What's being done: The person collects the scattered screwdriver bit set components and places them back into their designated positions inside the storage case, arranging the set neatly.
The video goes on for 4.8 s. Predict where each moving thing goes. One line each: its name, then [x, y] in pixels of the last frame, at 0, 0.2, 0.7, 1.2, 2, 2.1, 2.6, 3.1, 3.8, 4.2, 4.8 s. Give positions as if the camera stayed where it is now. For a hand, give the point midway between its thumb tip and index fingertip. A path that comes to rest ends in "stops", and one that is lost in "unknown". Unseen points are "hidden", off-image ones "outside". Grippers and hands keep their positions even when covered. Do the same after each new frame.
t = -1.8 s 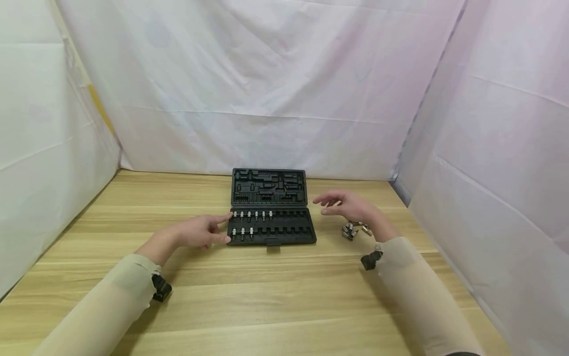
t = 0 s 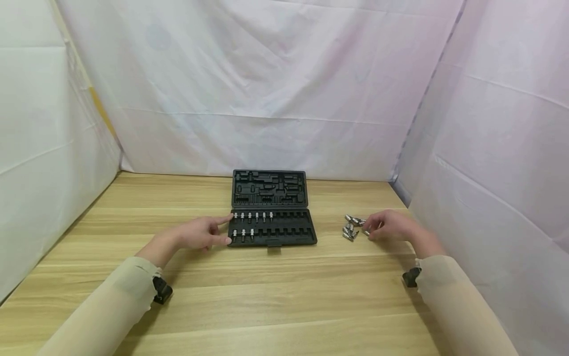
silver screwdriver bit socket: [366, 232] [366, 232] [366, 230] [348, 214] [305, 209] [301, 208] [288, 208] [279, 213] stops
right hand: [368, 237] [368, 237] [370, 235] [349, 219] [304, 208] [302, 207] [288, 208] [279, 213] stops

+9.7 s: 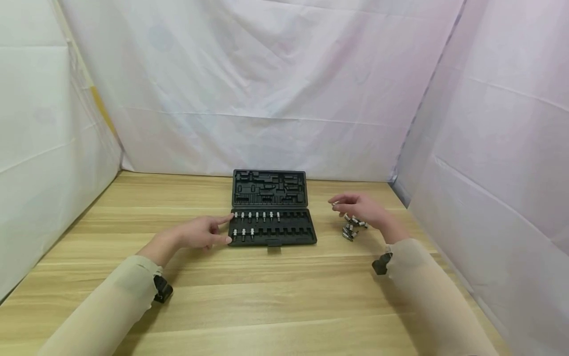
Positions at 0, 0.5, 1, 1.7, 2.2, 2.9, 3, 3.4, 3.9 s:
silver screwdriver bit socket: [335, 204] [307, 203] [296, 204] [289, 207] [287, 211] [285, 215] stops
right hand: [333, 205] [307, 202] [296, 204] [289, 208] [287, 211] [285, 214] stops

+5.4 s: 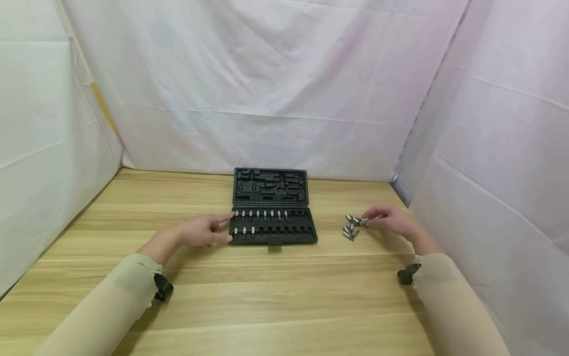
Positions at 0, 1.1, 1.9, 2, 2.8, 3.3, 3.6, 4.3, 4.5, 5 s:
silver screwdriver bit socket: [366, 224] [372, 229] [350, 214] [345, 212] [312, 208] [303, 207] [299, 206] [294, 211] stops
right hand: [368, 221] [374, 231] [350, 215] [346, 213] [315, 208] [304, 205] [299, 205] [294, 211] stops

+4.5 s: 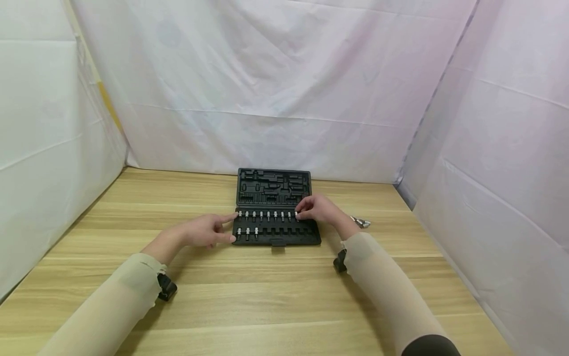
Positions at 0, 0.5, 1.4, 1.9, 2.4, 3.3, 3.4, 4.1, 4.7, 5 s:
right hand: [297, 215] [297, 216] [296, 217] [296, 217] [296, 217] [321, 204] [328, 204] [366, 221] [369, 228] [371, 231]

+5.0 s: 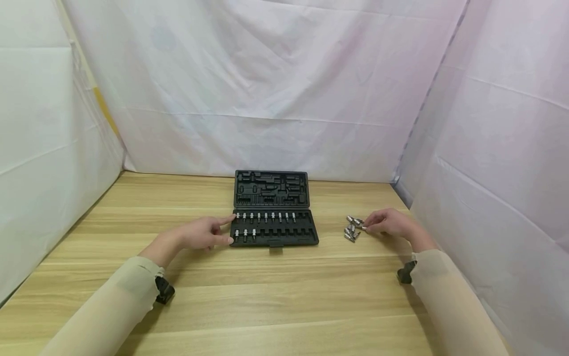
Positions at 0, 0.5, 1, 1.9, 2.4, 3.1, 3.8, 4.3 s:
silver screwdriver bit socket: [363, 227] [366, 228] [360, 216] [324, 205] [314, 206] [302, 211] stops
right hand: [368, 230] [371, 230] [363, 217] [325, 206] [315, 206] [302, 214] [302, 216] [300, 209]

